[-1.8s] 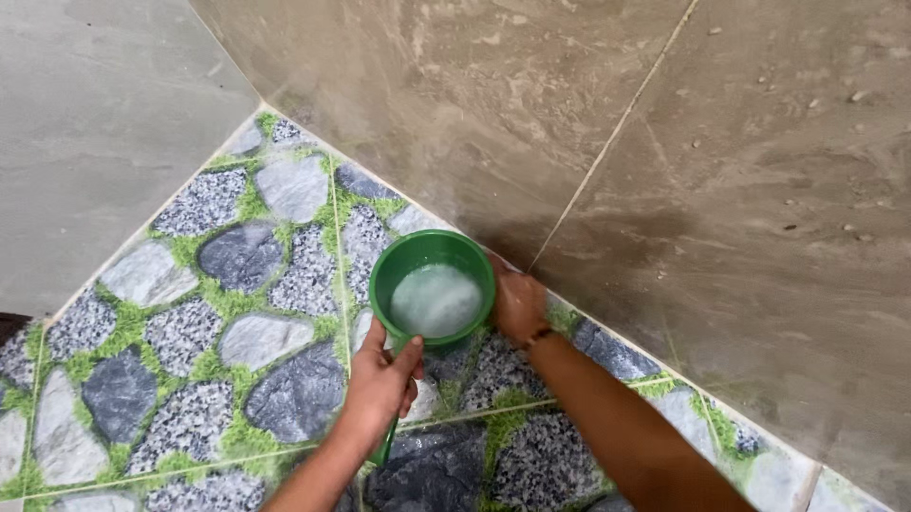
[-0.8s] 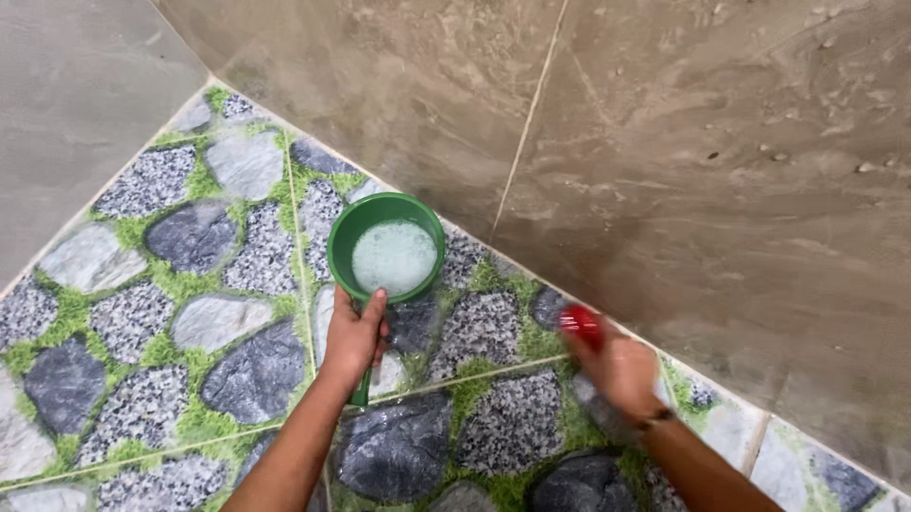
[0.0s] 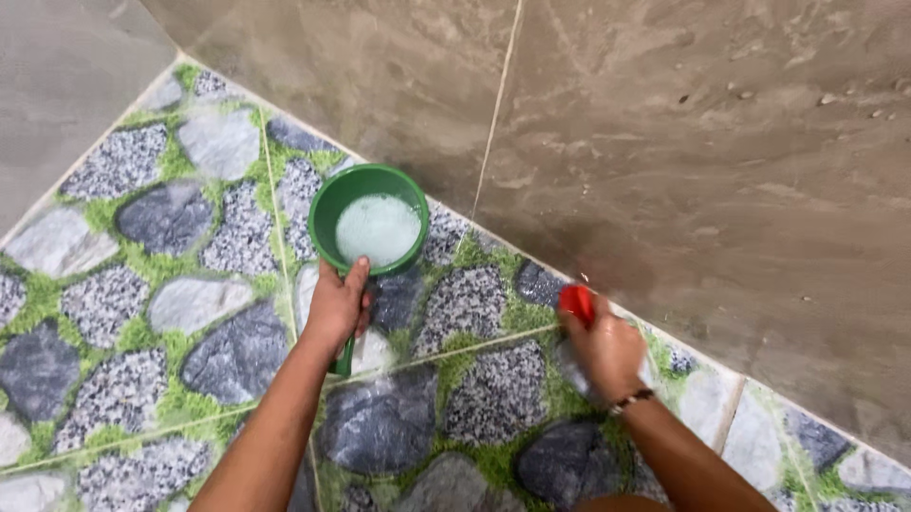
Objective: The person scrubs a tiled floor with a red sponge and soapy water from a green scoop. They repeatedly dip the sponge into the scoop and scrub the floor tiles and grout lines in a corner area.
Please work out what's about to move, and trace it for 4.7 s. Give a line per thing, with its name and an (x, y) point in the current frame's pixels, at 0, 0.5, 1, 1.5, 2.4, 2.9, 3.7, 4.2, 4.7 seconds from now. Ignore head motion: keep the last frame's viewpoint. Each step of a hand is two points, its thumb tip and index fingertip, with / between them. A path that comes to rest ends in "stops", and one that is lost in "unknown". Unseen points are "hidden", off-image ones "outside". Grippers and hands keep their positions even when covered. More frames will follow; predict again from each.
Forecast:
green plastic scoop: (369, 225) (364, 221) (368, 231) (368, 231) (378, 228) (403, 254) (400, 260) (404, 253) (405, 244)
red scrubbing sponge: (576, 306) (581, 318) (459, 303) (467, 330) (370, 373) (370, 362) (360, 373) (191, 471) outside
left hand: (366, 264)/(352, 253) (358, 262)/(345, 256) (372, 280)/(335, 254) (482, 320)/(476, 310) (385, 350)/(376, 348) (382, 344)/(379, 333) (380, 361)/(380, 354) (186, 460)/(200, 456) outside
right hand: (561, 312)/(590, 298) (565, 323)/(588, 309) (457, 311)/(473, 293) (503, 313)/(491, 304) (401, 287)/(380, 271) (465, 259)/(424, 241) (434, 269)/(427, 313) (422, 283)/(436, 312) (432, 271)/(450, 294)

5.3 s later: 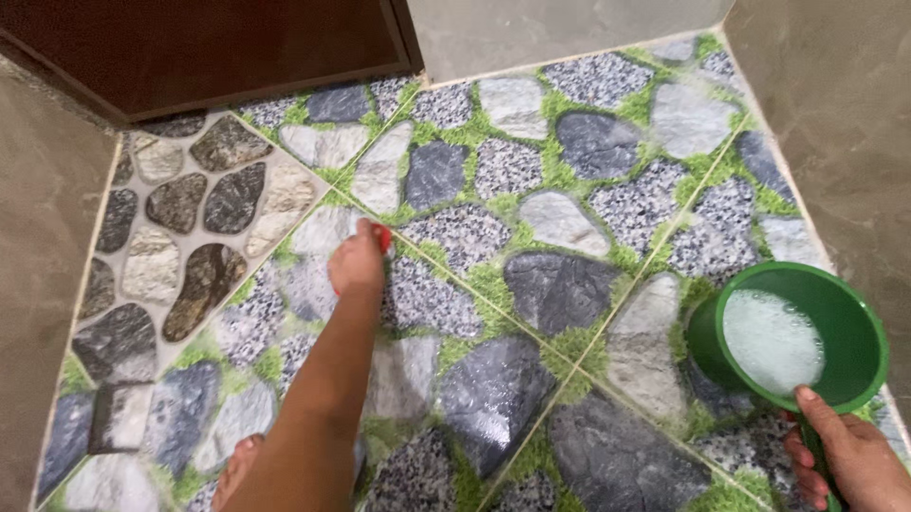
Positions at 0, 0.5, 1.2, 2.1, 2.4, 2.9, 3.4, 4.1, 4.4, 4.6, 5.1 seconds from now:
green plastic scoop: (793, 343) (777, 334) (812, 358) (847, 375) (856, 378) (888, 430) outside outside (876, 498) (870, 493) (864, 465)
red scrubbing sponge: (376, 240) (580, 356) (580, 409) (555, 458) (618, 344) (665, 351) (726, 397) (714, 289) (787, 347) (803, 311) (796, 312)
left hand: (379, 236)/(374, 233) (588, 369)/(589, 358) (591, 419)/(594, 424) (568, 488)/(581, 476) (635, 353)/(649, 340) (693, 365)/(698, 342) (756, 419)/(763, 407) (738, 288)/(740, 269) (811, 363)/(825, 351) (834, 331)/(858, 322) (842, 349)/(855, 345)
right hand: (805, 395)/(784, 424) (790, 388)/(796, 443) (832, 422)/(838, 460) (868, 443)/(885, 497) (878, 452)/(894, 504) outside outside outside outside outside outside

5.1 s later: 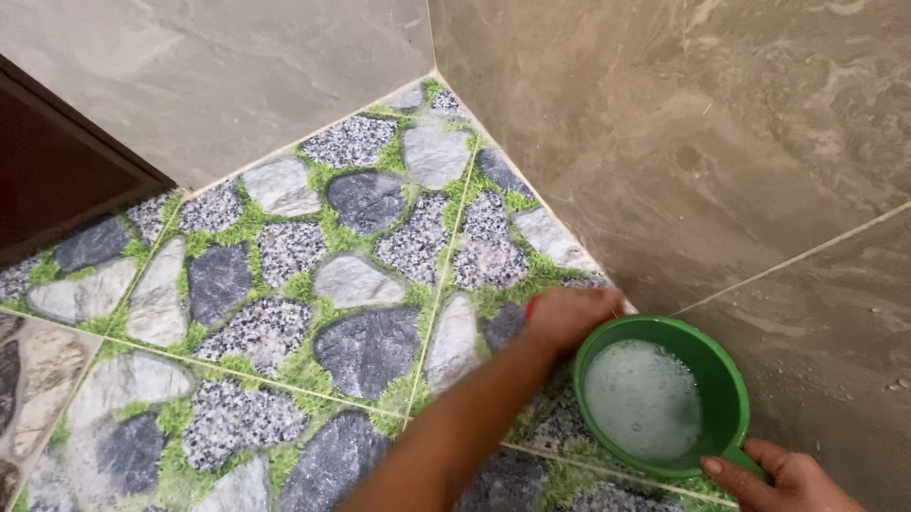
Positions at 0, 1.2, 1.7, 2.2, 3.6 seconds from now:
green plastic scoop: (660, 398) (567, 336) (573, 329) (572, 325) (579, 321)
red scrubbing sponge: (558, 304) (456, 438) (433, 403) (415, 342) (453, 353)
left hand: (595, 320)/(602, 312) (467, 440)/(473, 419) (457, 394)/(460, 380) (431, 321)/(430, 320) (472, 343)/(475, 336)
right hand: (712, 460)/(718, 461) (553, 385)/(574, 328) (553, 407)/(569, 327) (556, 405)/(571, 328) (568, 401)/(606, 376)

